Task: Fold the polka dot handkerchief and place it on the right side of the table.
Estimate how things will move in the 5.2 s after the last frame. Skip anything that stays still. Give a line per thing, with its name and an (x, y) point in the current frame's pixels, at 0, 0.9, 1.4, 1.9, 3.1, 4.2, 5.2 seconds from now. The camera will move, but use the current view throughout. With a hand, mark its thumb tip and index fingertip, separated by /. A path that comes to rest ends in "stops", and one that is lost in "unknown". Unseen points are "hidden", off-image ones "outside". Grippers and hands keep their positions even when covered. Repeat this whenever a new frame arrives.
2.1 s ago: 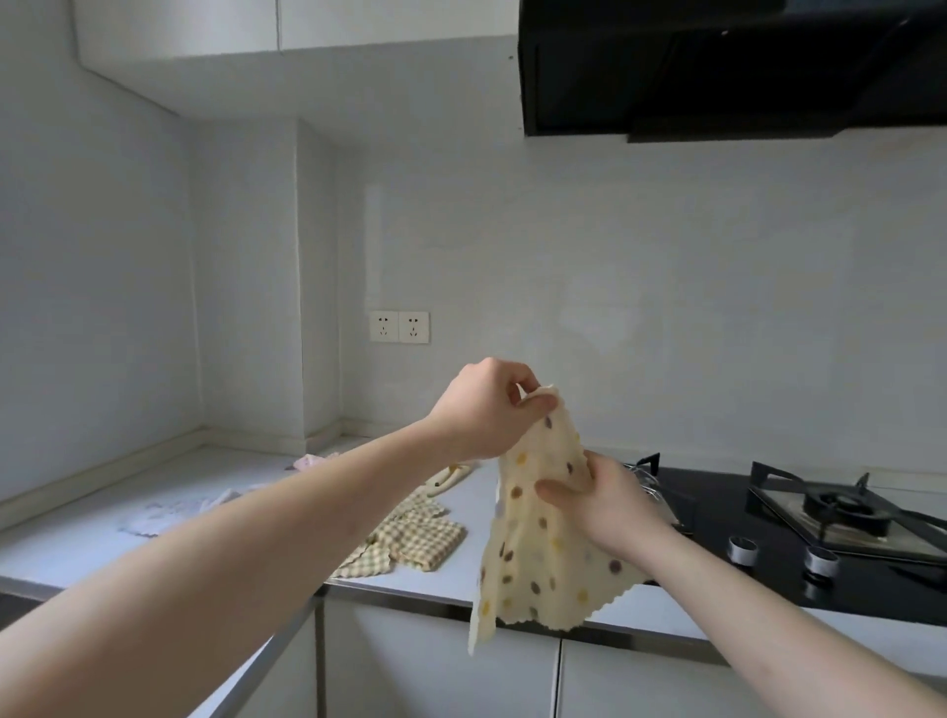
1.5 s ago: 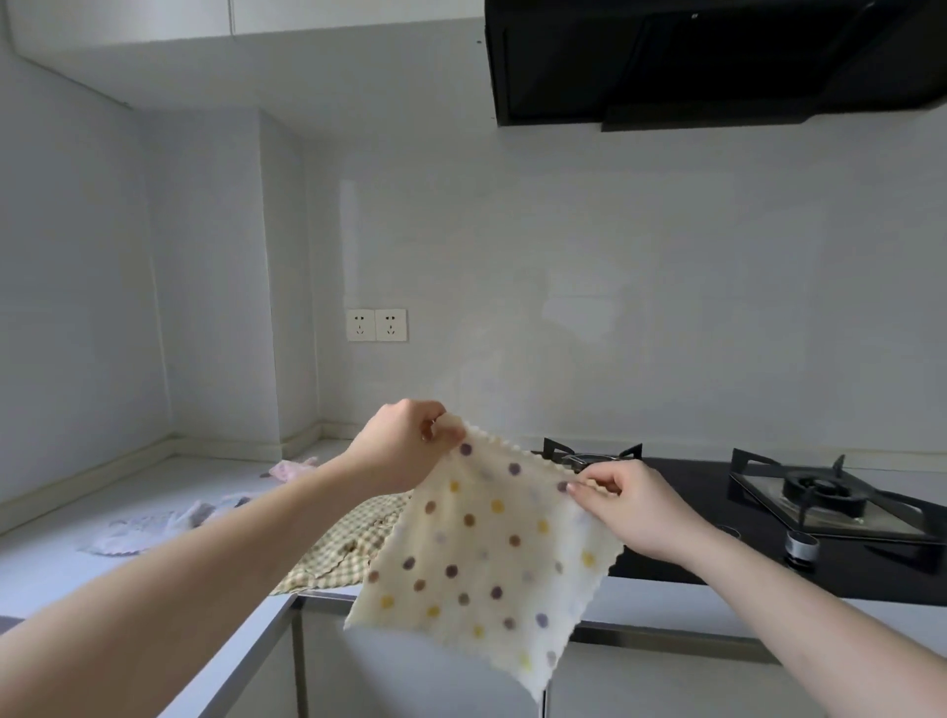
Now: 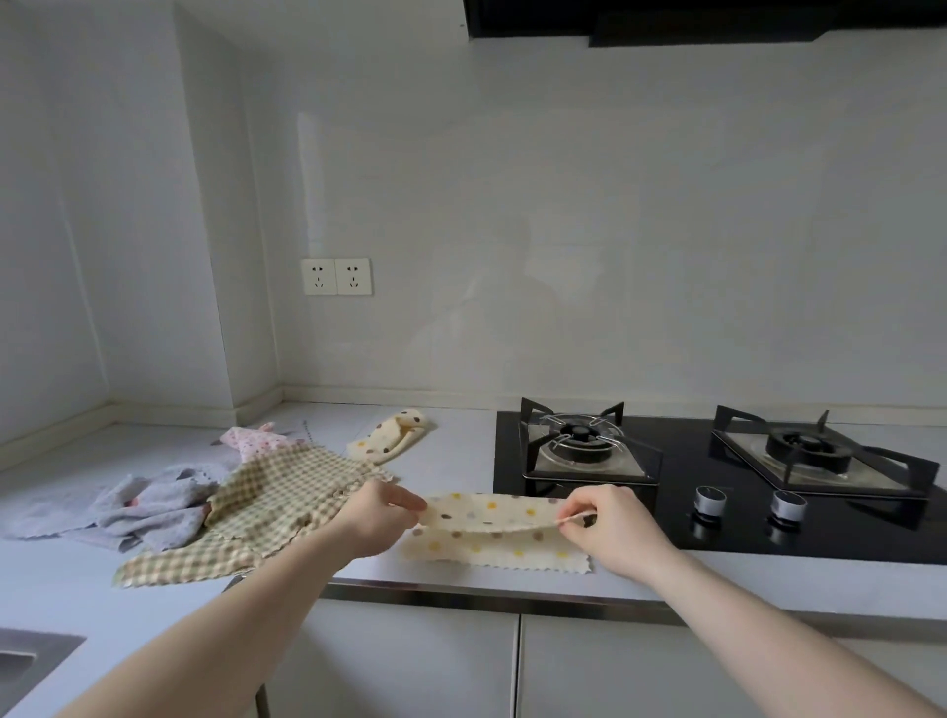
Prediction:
left hand: (409, 517)/(427, 509) (422, 506)/(413, 503) (425, 499)/(415, 512) (421, 500)/(420, 504) (439, 522)/(444, 529) (462, 525)/(441, 509) (463, 521)/(442, 470)
right hand: (563, 520)/(559, 525) (568, 517)/(574, 501) (570, 511)/(583, 490) (568, 514)/(583, 505) (525, 479)/(538, 460) (507, 501)/(520, 518) (523, 513)/(513, 503)

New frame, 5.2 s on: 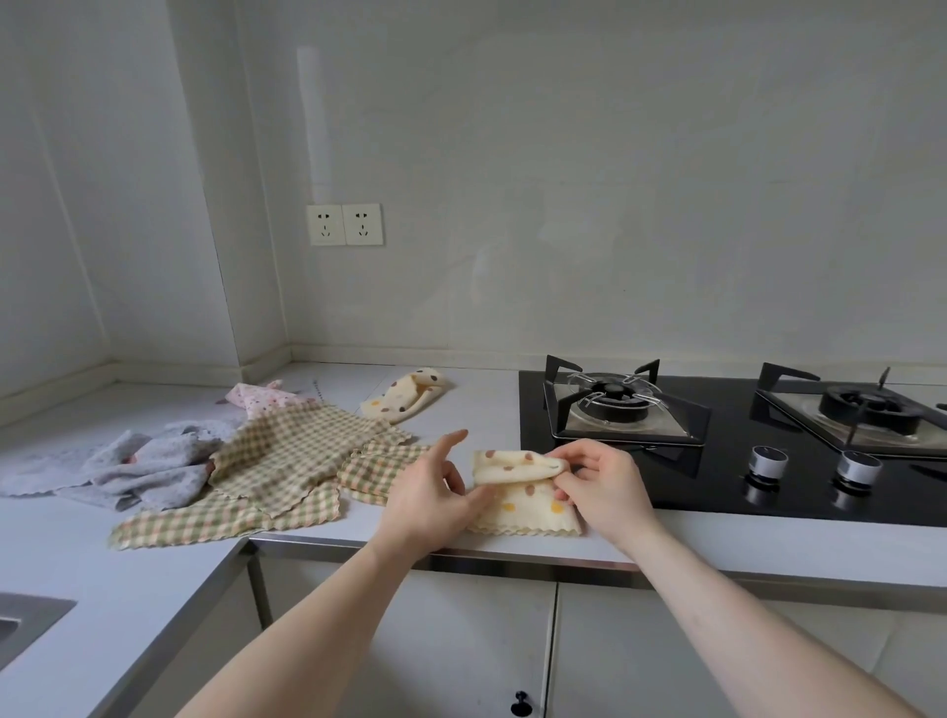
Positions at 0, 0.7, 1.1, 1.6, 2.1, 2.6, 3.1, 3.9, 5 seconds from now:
cream polka dot handkerchief: (521, 491) (513, 481) (511, 480) (510, 456) (511, 369) (624, 47) outside outside outside
left hand: (493, 481)/(467, 426) (477, 479)/(481, 474) (489, 473)/(473, 490) (483, 481)/(478, 454) (480, 456)/(465, 444) (579, 234)/(563, 251) outside outside outside
right hand: (559, 473)/(549, 462) (551, 482)/(547, 483) (537, 473)/(551, 489) (532, 489)/(532, 469) (537, 458)/(537, 434) (647, 237)/(655, 236) outside outside outside

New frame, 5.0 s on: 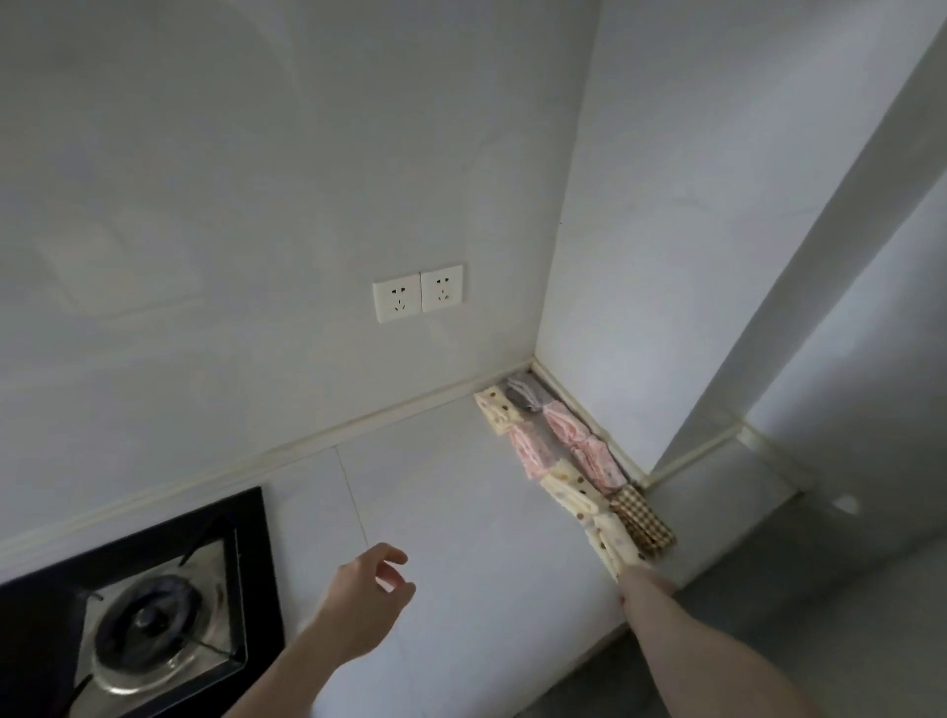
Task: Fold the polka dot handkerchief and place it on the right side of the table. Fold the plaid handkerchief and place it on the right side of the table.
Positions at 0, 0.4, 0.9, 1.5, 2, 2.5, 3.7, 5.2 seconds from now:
cream polka dot handkerchief: (614, 545) (613, 533) (618, 581) hidden hidden hidden hidden hidden
left hand: (409, 585)/(408, 567) (399, 598)/(396, 582) outside outside unknown
right hand: (624, 577)/(638, 590) (614, 566)/(615, 556) (412, 602)/(407, 572) outside outside unknown

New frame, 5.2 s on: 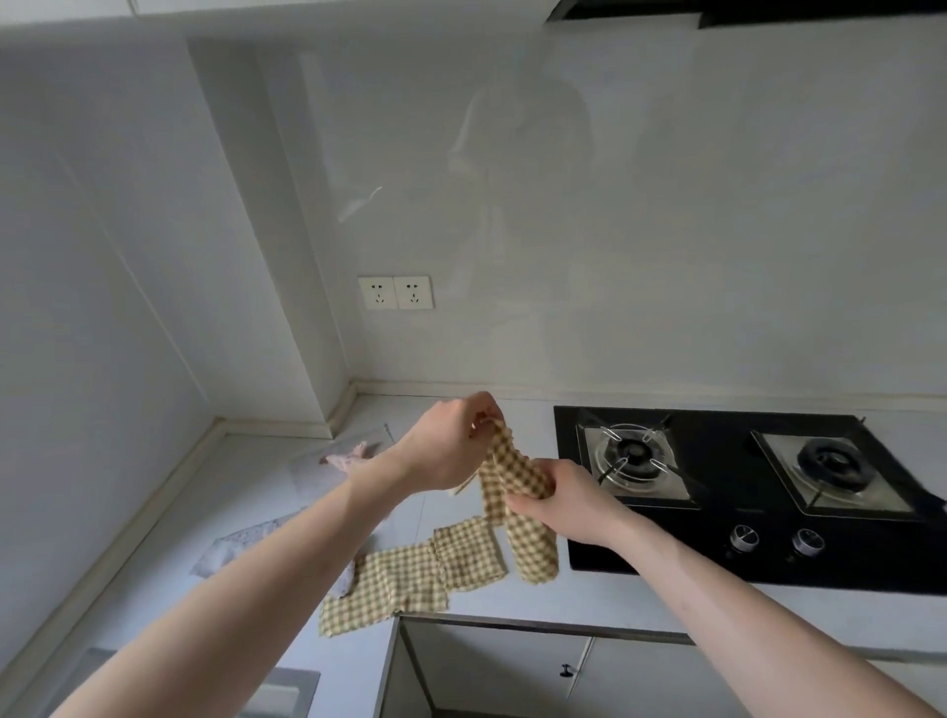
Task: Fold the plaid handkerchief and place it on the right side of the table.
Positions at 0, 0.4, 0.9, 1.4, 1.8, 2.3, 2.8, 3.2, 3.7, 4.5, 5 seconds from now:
yellow plaid handkerchief: (518, 496) (563, 512) (576, 500) (589, 482) (573, 530) (581, 543) (583, 541) (578, 526) (575, 528) (583, 528) (554, 536)
left hand: (483, 417)/(500, 422) (510, 444)/(518, 451) (531, 446)/(541, 448) (546, 488)/(549, 495) (539, 575)/(541, 582) (543, 619)/(544, 624) (532, 586)/(537, 591) (528, 559)/(524, 555) (528, 551)/(522, 548) (528, 553)/(525, 546) (518, 554)/(522, 543)
right hand: (507, 497)/(511, 491) (593, 501)/(579, 505) (650, 473)/(656, 483) (653, 510)/(661, 509) (626, 587)/(626, 584) (649, 627)/(640, 627) (642, 580)/(646, 561) (631, 545)/(642, 519) (623, 544)/(634, 531) (613, 537)/(620, 516) (549, 547)/(551, 524)

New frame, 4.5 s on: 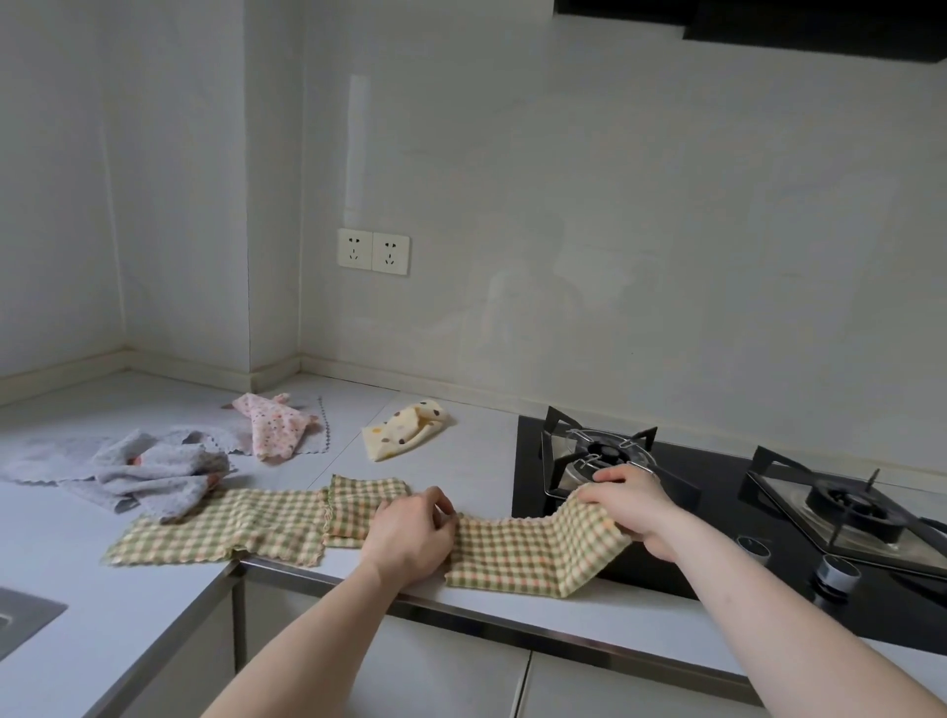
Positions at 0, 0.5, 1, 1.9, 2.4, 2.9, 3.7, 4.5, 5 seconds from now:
yellow plaid handkerchief: (536, 548) (496, 557) (491, 550) (513, 517) (506, 526) (493, 530) (497, 527) (522, 437) (903, 138)
left hand: (455, 512)/(452, 509) (440, 509)/(449, 501) (451, 503)/(447, 499) (487, 517)/(453, 491) (478, 525)/(448, 500) (474, 522)/(450, 508) (466, 518)/(454, 493) (472, 486)/(462, 487) (781, 325)/(765, 344)
right hand: (574, 495)/(586, 478) (485, 499)/(494, 478) (506, 491)/(505, 475) (529, 499)/(534, 496) (519, 521)/(523, 514) (499, 544)/(506, 543) (495, 543)/(490, 508) (520, 537)/(520, 489) (851, 332)/(841, 304)

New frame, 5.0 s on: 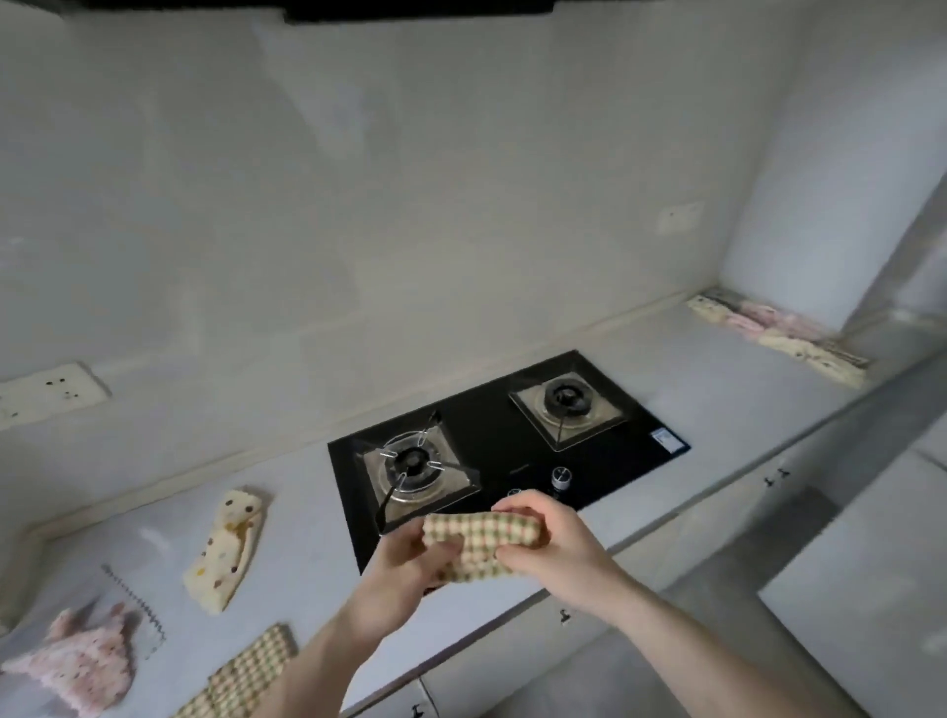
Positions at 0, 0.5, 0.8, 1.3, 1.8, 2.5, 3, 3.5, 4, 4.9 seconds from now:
yellow plaid handkerchief: (479, 543) (802, 433) (867, 398) (849, 347) (848, 345) (837, 337) (851, 337) hidden hidden hidden
left hand: (468, 542)/(465, 534) (725, 422)/(717, 434) (770, 397)/(767, 411) (789, 346)/(777, 356) (746, 330)/(746, 336) (741, 355)/(742, 355) (721, 391)/(719, 386) (649, 555)/(639, 543) outside/(514, 705) (277, 711)/(257, 702)
right hand: (501, 553)/(496, 511) (772, 462)/(772, 462) (831, 435)/(827, 441) (847, 382)/(847, 384) (856, 375)/(850, 380) (809, 374)/(808, 361) (743, 369)/(725, 358) (643, 469)/(613, 454) (516, 593)/(477, 583) (363, 587)/(341, 571)

